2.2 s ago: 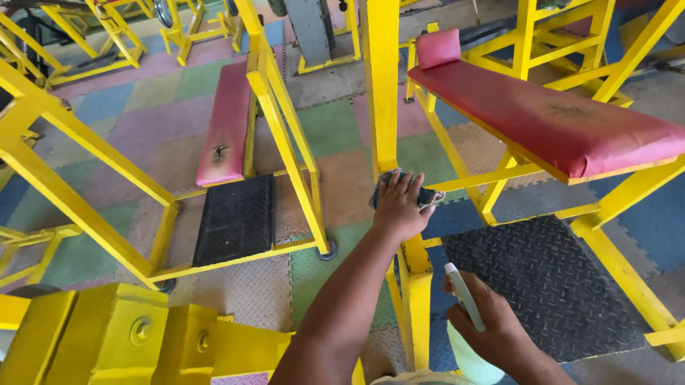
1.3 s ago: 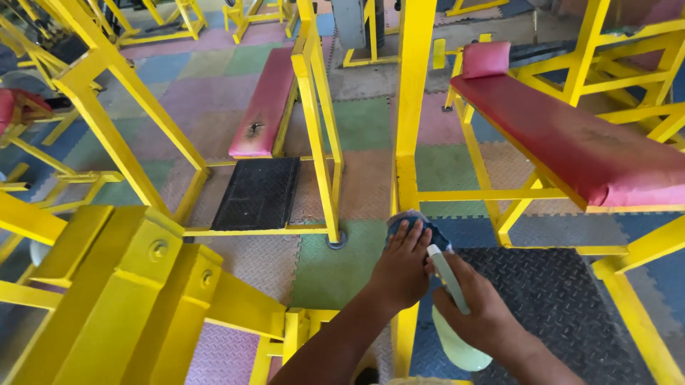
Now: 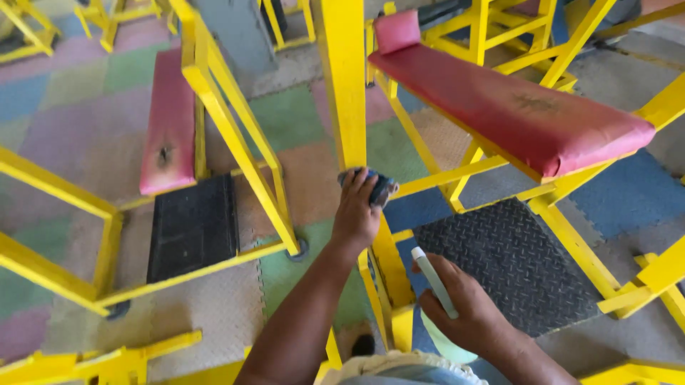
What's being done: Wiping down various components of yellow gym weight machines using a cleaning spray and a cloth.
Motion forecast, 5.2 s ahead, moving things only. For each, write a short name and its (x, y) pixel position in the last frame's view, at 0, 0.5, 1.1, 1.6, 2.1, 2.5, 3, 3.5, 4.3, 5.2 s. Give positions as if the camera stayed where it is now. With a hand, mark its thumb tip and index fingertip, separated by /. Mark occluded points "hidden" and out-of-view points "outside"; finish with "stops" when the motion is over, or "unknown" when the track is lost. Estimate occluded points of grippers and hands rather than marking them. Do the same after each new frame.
pale green spray bottle: (444, 319) (462, 357) (453, 348) (457, 271) (466, 234) (470, 234) (466, 237) (475, 251) (414, 278) (375, 234)
blue and grey cleaning cloth: (370, 187) (348, 207) (357, 254) (332, 170) (415, 17) (400, 48) (383, 60) (388, 71) (304, 184) (316, 137)
left hand: (376, 206)/(373, 179) (357, 215)/(355, 204) (355, 248)/(371, 243) (347, 195)/(358, 191) (456, 66)/outside (403, 86)/(415, 29) (386, 92)/(406, 42) (409, 104)/(419, 57) (289, 181)/(298, 172) (321, 152)/(321, 126)
right hand: (425, 296)/(417, 263) (438, 331)/(426, 296) (432, 327)/(415, 287) (442, 238)/(430, 192) (458, 192)/(460, 147) (452, 203)/(447, 163) (445, 207)/(437, 167) (457, 222)/(452, 180) (384, 244)/(374, 209) (355, 197)/(359, 167)

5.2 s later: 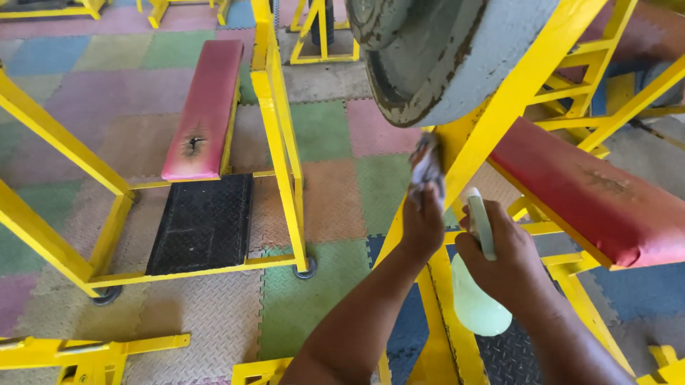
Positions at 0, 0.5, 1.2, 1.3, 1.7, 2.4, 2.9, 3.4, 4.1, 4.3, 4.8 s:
pale green spray bottle: (477, 278) (478, 303) (505, 374) outside outside outside outside outside outside outside outside
blue and grey cleaning cloth: (426, 169) (403, 155) (391, 248) (393, 269) (416, 338) (411, 313) outside outside (416, 338) (410, 339) (395, 345)
left hand: (431, 185)/(430, 160) (402, 164)/(409, 155) (393, 246)/(407, 259) (395, 268)/(410, 284) (417, 341)/(437, 349) (408, 310)/(423, 322) outside/(413, 367) outside/(430, 362) (417, 346)/(399, 309) (417, 345)/(394, 312) (390, 338)/(370, 321)
right hand: (462, 238)/(471, 210) (460, 261)/(471, 234) (476, 330)/(483, 300) (478, 342)/(482, 310) outside/(481, 378) outside outside outside outside outside outside/(495, 371)

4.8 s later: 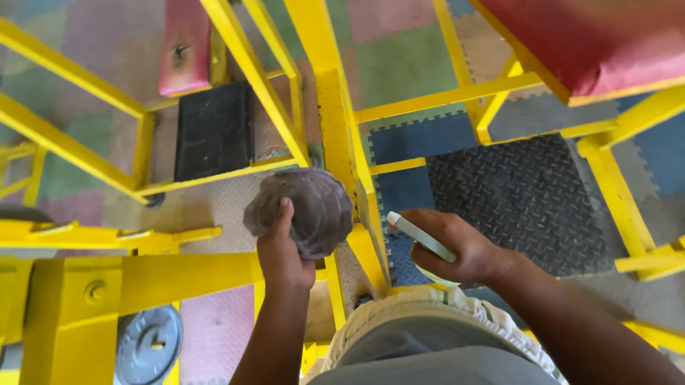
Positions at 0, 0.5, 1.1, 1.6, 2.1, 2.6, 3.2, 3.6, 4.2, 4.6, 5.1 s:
pale green spray bottle: (430, 248) (432, 224) (424, 205) (435, 213) (434, 213) (423, 241) (425, 251) (423, 243) (432, 250) (437, 233) (441, 137)
blue and grey cleaning cloth: (302, 211) (315, 224) (337, 205) (321, 133) (324, 144) (333, 225) (352, 249) (332, 216) (332, 147) (347, 170) (254, 85)
left hand: (284, 204)/(281, 193) (283, 224)/(292, 206) (376, 231)/(366, 197) (357, 166)/(340, 136) (356, 182)/(344, 153) (364, 256)/(351, 219) (372, 280)/(361, 246) (371, 246)/(348, 214) (365, 165)/(344, 141) (359, 182)/(349, 170) (234, 77)/(254, 66)
right hand: (417, 253)/(393, 220) (415, 223)/(390, 208) (404, 200)/(388, 179) (418, 211)/(403, 186) (425, 223)/(407, 198) (417, 253)/(396, 223) (422, 261)/(401, 234) (418, 255)/(396, 220) (425, 263)/(406, 230) (428, 238)/(406, 212) (421, 138)/(397, 77)

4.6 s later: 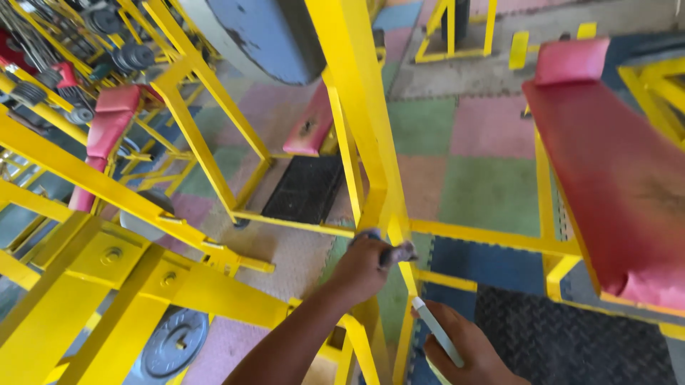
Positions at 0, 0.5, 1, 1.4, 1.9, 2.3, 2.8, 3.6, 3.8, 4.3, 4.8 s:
pale green spray bottle: (441, 340) (428, 255) (378, 206) (388, 232) (387, 252) (381, 273) (381, 326) (380, 345) (385, 356) outside outside
blue and grey cleaning cloth: (383, 250) (327, 171) (251, 41) (375, 46) (390, 183) (394, 190) (398, 184) (378, 218) (378, 236) (367, 309) (378, 325)
left hand: (389, 264)/(386, 251) (315, 164)/(333, 158) (271, 51)/outside (399, 84)/(377, 20) (391, 211)/(403, 180) (397, 214)/(408, 198) (406, 213)/(414, 188) (382, 251)/(389, 214) (383, 271)/(388, 237) (359, 327)/(380, 315) (370, 327)/(390, 319)
right hand: (431, 340)/(419, 307) (415, 249)/(407, 202) (370, 169)/(367, 131) (381, 201)/(378, 167) (381, 226)/(381, 198) (376, 251)/(379, 224) (383, 312)/(392, 277) (379, 336)/(389, 298) (383, 346)/(394, 311) (398, 382)/(413, 347) outside/(404, 359)

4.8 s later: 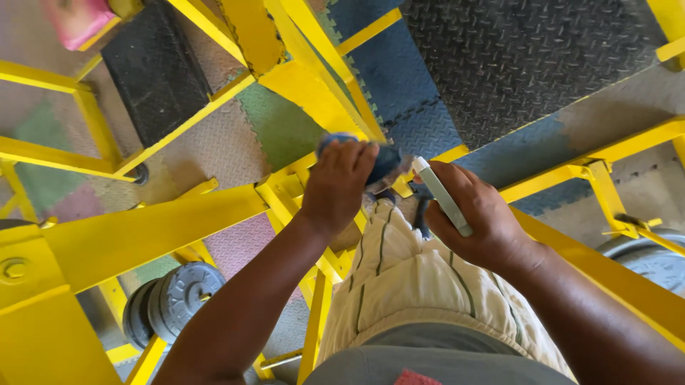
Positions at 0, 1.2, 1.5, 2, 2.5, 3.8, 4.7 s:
pale green spray bottle: (444, 203) (446, 232) (462, 226) (477, 225) (473, 210) (468, 188) (465, 214)
blue and grey cleaning cloth: (367, 163) (398, 178) (400, 167) (404, 159) (403, 169) (398, 154) (388, 147)
left hand: (361, 171)/(371, 147) (387, 197)/(407, 183) (410, 193)/(409, 171) (425, 176)/(416, 168) (419, 191)/(412, 170) (410, 167)/(403, 151) (403, 173)/(399, 150)
right hand: (431, 207)/(422, 168) (430, 236)/(431, 204) (449, 232)/(453, 201) (444, 225)/(447, 197) (455, 211)/(462, 183) (453, 191)/(457, 163) (436, 219)/(438, 188)

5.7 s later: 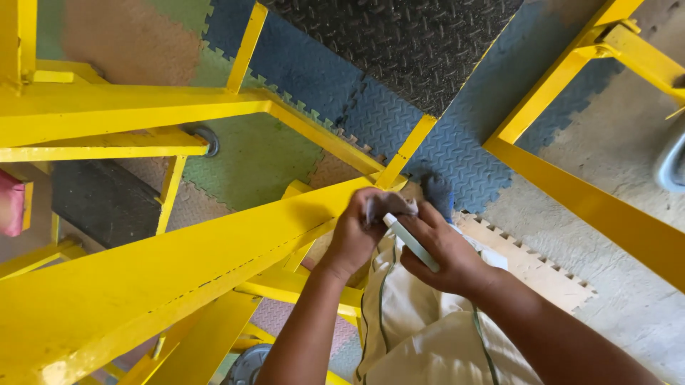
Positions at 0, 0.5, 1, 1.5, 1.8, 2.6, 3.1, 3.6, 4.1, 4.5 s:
pale green spray bottle: (415, 246) (424, 221) (403, 218) (385, 204) (411, 170) (438, 94) (418, 59) (417, 58) (410, 74) (388, 102)
blue and grey cleaning cloth: (389, 205) (432, 152) (404, 147) (451, 141) (487, 106) (538, 47) (448, 54) outside (442, 80) (414, 46)
left hand: (390, 222)/(384, 198) (430, 254)/(411, 201) (421, 238)/(400, 198) (396, 216)/(369, 154) (428, 174)/(418, 135) (442, 106)/(435, 83) (431, 62)/(421, 33) (425, 62)/(417, 28) (414, 83)/(407, 47) (393, 107)/(381, 84)
right hand: (407, 255)/(395, 218) (404, 221)/(425, 173) (391, 234)/(399, 168) (476, 163)/(481, 137) (492, 114)/(527, 90) (529, 64)/(531, 49) (438, 87)/(429, 60) outside (456, 106)/(424, 92) (425, 75)/(397, 67)

